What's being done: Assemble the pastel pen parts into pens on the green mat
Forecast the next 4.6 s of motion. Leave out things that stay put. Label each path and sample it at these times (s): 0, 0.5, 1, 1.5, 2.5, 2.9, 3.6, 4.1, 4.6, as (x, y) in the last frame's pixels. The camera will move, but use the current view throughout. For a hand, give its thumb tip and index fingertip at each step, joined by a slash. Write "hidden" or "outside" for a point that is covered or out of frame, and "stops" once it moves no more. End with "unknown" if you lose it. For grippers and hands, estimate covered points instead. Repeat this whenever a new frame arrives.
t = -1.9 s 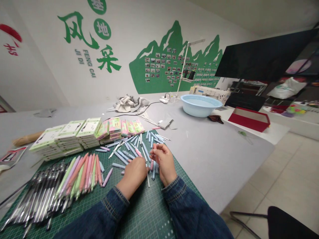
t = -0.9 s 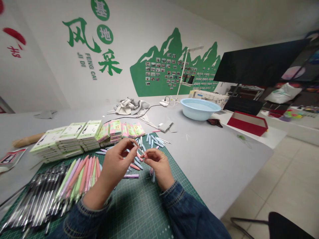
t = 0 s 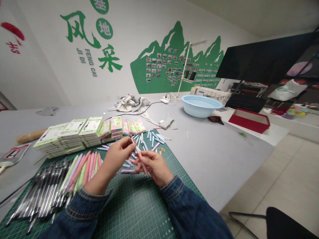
pink pen barrel: (143, 165) (142, 161) (141, 163) (152, 154) (143, 162) (142, 162) (144, 158) (146, 156) (147, 156)
white pen refill: (137, 148) (139, 147) (138, 149) (152, 145) (139, 150) (137, 147) (142, 147) (144, 145) (145, 146)
left hand: (136, 144)/(135, 148) (140, 151)/(139, 157) (139, 146)/(139, 150) (151, 181)/(150, 180) (131, 137)/(131, 134) (135, 138)/(135, 135) (128, 152)/(129, 151) (136, 161)/(137, 162) (122, 171)/(126, 170)
right hand: (141, 157)/(137, 156) (141, 158)/(139, 154) (140, 160)/(137, 155) (152, 149)/(150, 146) (141, 158)/(138, 149) (140, 158)/(138, 150) (143, 155)/(141, 148) (145, 153)/(144, 146) (146, 153)/(144, 146)

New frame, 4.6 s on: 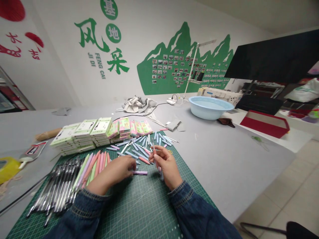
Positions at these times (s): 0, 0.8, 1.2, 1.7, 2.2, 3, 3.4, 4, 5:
pink pen barrel: (156, 158) (155, 158) (155, 158) (157, 157) (156, 159) (156, 158) (153, 158) (152, 159) (151, 165)
pink tapered pen front section: (145, 161) (145, 161) (145, 161) (150, 161) (142, 139) (142, 136) (140, 135) (144, 138) (148, 150)
left hand: (130, 172)/(134, 171) (136, 188)/(142, 184) (139, 166)/(141, 167) (147, 160)/(148, 160) (141, 141)/(142, 137) (137, 138)/(138, 137) (137, 136)/(137, 134) (143, 139)/(143, 138) (145, 149)/(146, 144)
right hand: (155, 155)/(153, 148) (155, 155)/(153, 148) (155, 155)/(153, 148) (156, 154)/(154, 147) (154, 156)/(152, 149) (153, 152)/(152, 146) (150, 155)/(149, 149) (150, 156)/(148, 150) (148, 157)/(145, 158)

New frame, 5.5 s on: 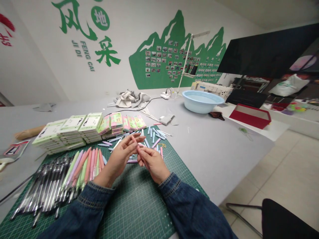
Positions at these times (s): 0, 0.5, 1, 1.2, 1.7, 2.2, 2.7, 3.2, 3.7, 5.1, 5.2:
pink pen barrel: (143, 158) (144, 157) (142, 157) (142, 157) (143, 150) (142, 149) (144, 156) (162, 149) (153, 156) hidden hidden
pink tapered pen front section: (136, 142) (138, 145) (136, 144) (136, 144) (129, 142) (130, 143) (136, 146) (163, 132) (152, 137) (92, 150) (88, 151)
left hand: (138, 143)/(140, 138) (138, 143)/(139, 140) (139, 143)/(141, 144) (138, 143)/(141, 143) (125, 138)/(128, 137) (125, 139)/(128, 137) (133, 139)/(135, 139) (165, 206)/(169, 205) (140, 150)/(143, 150) unknown
right hand: (141, 151)/(136, 154) (142, 150)/(138, 155) (143, 151)/(138, 156) (143, 151)/(137, 151) (147, 148)/(138, 145) (146, 150)/(140, 146) (148, 151)/(140, 145) (163, 140)/(163, 136) (152, 146)/(152, 142) (167, 141)/(168, 140) (168, 141)/(169, 140)

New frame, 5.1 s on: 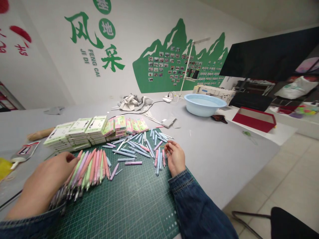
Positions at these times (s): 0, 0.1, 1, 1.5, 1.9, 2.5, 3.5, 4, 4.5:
pink tapered pen front section: (97, 151) (93, 152) (78, 157) stops
light blue pen: hidden hidden hidden hidden hidden hidden hidden (137, 149) (144, 144)
light pink pen barrel: (157, 158) (157, 158) (157, 158) (155, 154) (153, 151) (171, 145) hidden hidden hidden
light pink tapered pen front section: (145, 148) (145, 148) (143, 161) (143, 170) (137, 160) hidden (134, 158) stops
right hand: (168, 144)/(170, 142) (169, 143)/(171, 142) (159, 151)/(158, 148) (155, 157)/(152, 153) (153, 153)/(152, 150) (172, 141)/(172, 140) (148, 147)/(147, 148) (145, 152)/(144, 151) (156, 139)/(154, 140)

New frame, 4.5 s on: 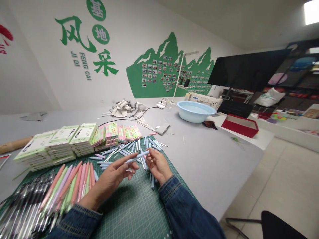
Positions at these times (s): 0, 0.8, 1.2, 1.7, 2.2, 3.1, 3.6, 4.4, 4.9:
light blue pen: (138, 157) (138, 163) (119, 179) (55, 180) (65, 174) (60, 181) stops
light blue pen: hidden hidden hidden hidden hidden (105, 171) (104, 174) (66, 170) (65, 183)
purple pen barrel: (111, 172) (111, 172) (111, 172) (111, 172) (111, 172) (111, 172) (111, 172) (111, 172) (118, 170)
left hand: (129, 163)/(137, 154) (131, 172)/(137, 164) (106, 197)/(109, 194) (43, 198)/(40, 201) (54, 192)/(50, 194) (102, 161)/(103, 165) (100, 162)/(105, 165) (71, 171)/(60, 180) (107, 184)/(106, 186)
right hand: (150, 149)/(149, 151) (148, 151)/(147, 152) (129, 167)/(126, 167) (133, 163)/(129, 161) (121, 165)/(119, 163) (111, 179)/(108, 171) (106, 188)/(105, 177) (121, 173)/(119, 169) (128, 167)/(126, 166)

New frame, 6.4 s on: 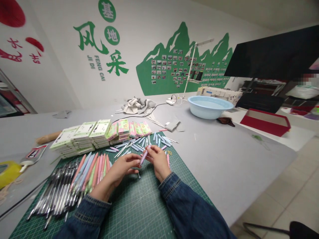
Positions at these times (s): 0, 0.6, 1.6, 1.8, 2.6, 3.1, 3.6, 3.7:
purple pen barrel: (144, 157) (153, 155) (159, 155) (159, 155) (152, 148) (147, 153) (144, 162) (143, 164)
white pen refill: hidden hidden hidden (135, 140) (142, 144) (140, 143) (137, 151) (136, 153)
light pink tapered pen front section: (145, 158) (145, 158) (145, 158) (137, 168) (122, 173) stops
left hand: (141, 161)/(142, 159) (132, 150)/(134, 150) (134, 147)/(138, 148) (135, 143)/(134, 144) (141, 136)/(140, 136) (135, 134)/(134, 133) (137, 148)/(136, 149) (136, 150)/(135, 150)
right hand: (148, 147)/(148, 148) (153, 148)/(154, 148) (160, 144)/(160, 145) (159, 144)/(159, 146) (151, 150)/(149, 147) (145, 154)/(143, 150) (141, 157)/(137, 153) (140, 158)/(135, 155)

